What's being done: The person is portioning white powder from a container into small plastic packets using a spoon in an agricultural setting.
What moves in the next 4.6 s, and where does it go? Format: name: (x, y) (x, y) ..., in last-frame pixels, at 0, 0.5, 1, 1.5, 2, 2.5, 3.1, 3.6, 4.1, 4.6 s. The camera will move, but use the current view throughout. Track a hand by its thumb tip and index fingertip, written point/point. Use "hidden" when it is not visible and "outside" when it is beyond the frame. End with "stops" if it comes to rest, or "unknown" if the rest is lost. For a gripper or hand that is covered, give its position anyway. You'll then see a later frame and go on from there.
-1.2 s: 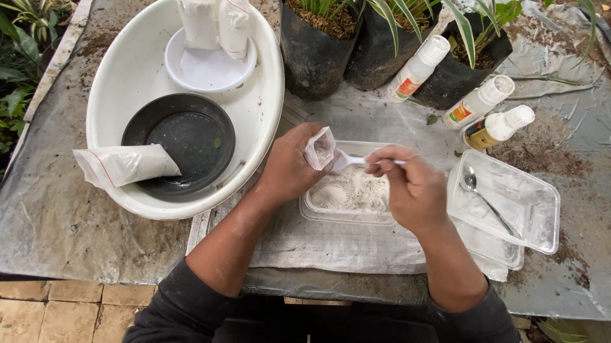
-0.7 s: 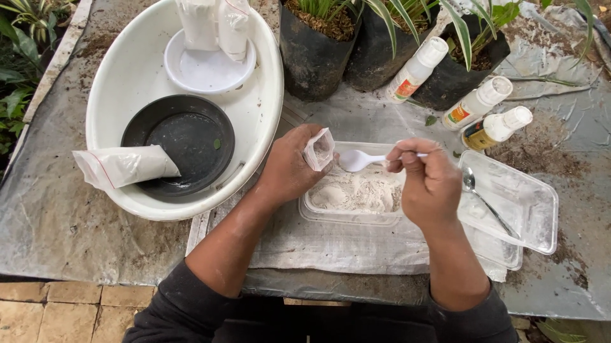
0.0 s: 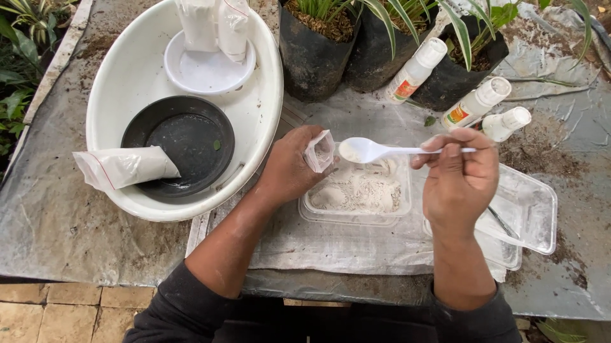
white plastic spoon: (403, 151) (359, 162) (375, 162) (382, 164) (402, 173) (375, 187) (364, 186) (392, 179) (401, 176) (403, 168)
small clear plastic packet: (321, 152) (321, 154) (306, 146) (318, 150) stops
left hand: (333, 162)/(326, 131) (335, 165)/(329, 131) (328, 142)/(314, 127) (334, 150)/(321, 130) stops
right hand: (453, 144)/(451, 136) (392, 174)/(384, 172) (400, 159)/(396, 153) (410, 154)/(404, 139) (430, 153)/(426, 138) (395, 174)/(383, 171) (393, 175)/(374, 175) (417, 164)/(404, 166) (426, 160)/(413, 165) (417, 167)/(403, 167)

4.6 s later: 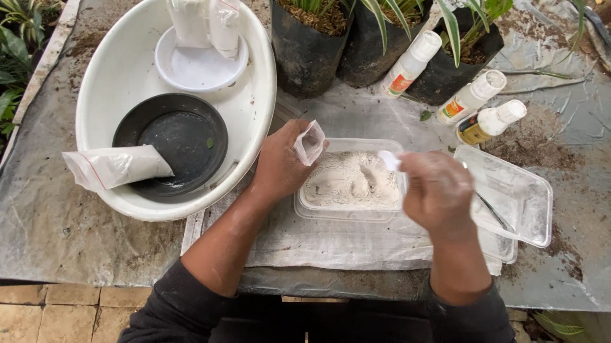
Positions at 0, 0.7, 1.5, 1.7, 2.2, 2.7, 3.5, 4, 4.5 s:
white plastic spoon: (397, 164) (351, 167) (373, 166) (358, 170) (373, 157) (371, 158) (382, 152) (349, 158) (345, 161)
left hand: (324, 145)/(313, 128) (324, 146)/(314, 127) (325, 147)/(313, 128) (325, 146)/(315, 127) (325, 146)/(313, 128) (327, 148)/(315, 125) (325, 159)/(318, 128) (328, 164)/(322, 130) (331, 164)/(325, 132)
right hand: (411, 162)/(397, 163) (372, 173)/(355, 173) (398, 156)/(383, 164) (387, 161)/(372, 168) (401, 152)/(390, 149) (395, 150)/(391, 141) (428, 151)/(428, 137) (373, 175)/(369, 167) (374, 179)/(363, 173)

